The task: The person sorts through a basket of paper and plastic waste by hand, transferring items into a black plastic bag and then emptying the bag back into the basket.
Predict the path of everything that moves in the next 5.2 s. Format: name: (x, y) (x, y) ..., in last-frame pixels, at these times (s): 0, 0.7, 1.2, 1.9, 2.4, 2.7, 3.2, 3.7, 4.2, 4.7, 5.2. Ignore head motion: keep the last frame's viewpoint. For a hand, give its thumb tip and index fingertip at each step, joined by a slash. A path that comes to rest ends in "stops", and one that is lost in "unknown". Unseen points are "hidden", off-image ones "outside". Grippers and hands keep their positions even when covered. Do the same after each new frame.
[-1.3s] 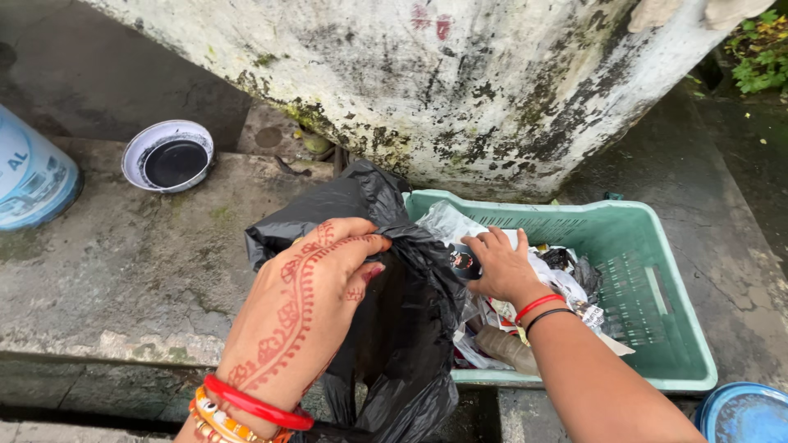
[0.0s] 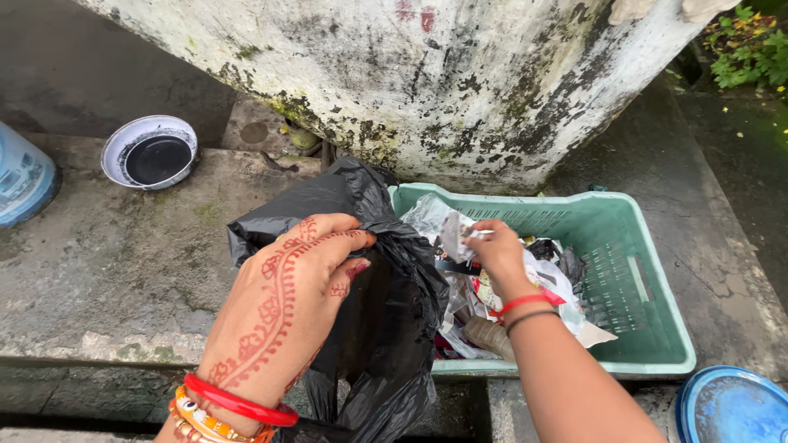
black plastic bag: (372, 308) (383, 314) (388, 360) (241, 262) (239, 270) (234, 265) (238, 251) (250, 239) (249, 234) (266, 226) (265, 220)
left hand: (348, 272)/(362, 241) (378, 247)/(395, 225) (423, 218)/(421, 219) (378, 216)/(373, 223) (352, 203)/(351, 210) (350, 207)/(353, 213) (364, 169)/(359, 193) (368, 188)/(367, 190) (371, 178)/(372, 179) (404, 153)/(402, 164) (385, 159)/(384, 166)
right hand: (466, 241)/(473, 228) (496, 226)/(503, 218) (421, 374)/(436, 343) unknown

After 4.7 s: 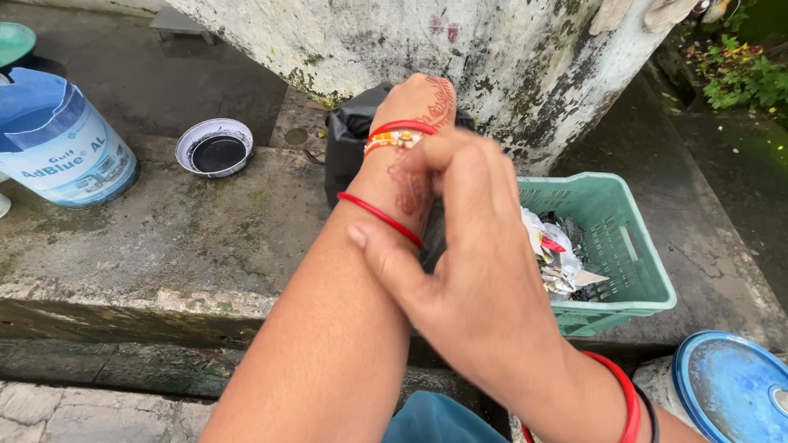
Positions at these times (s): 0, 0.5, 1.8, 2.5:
black plastic bag: (351, 148) (350, 144) (446, 151) (428, 170)
left hand: (441, 96)/(437, 108) (428, 102)/(426, 110) (423, 111)/(422, 120) (397, 146)/(395, 148)
right hand: (375, 237)/(428, 167) (361, 263)/(392, 229) (355, 231)/(384, 195) (393, 263)/(412, 236)

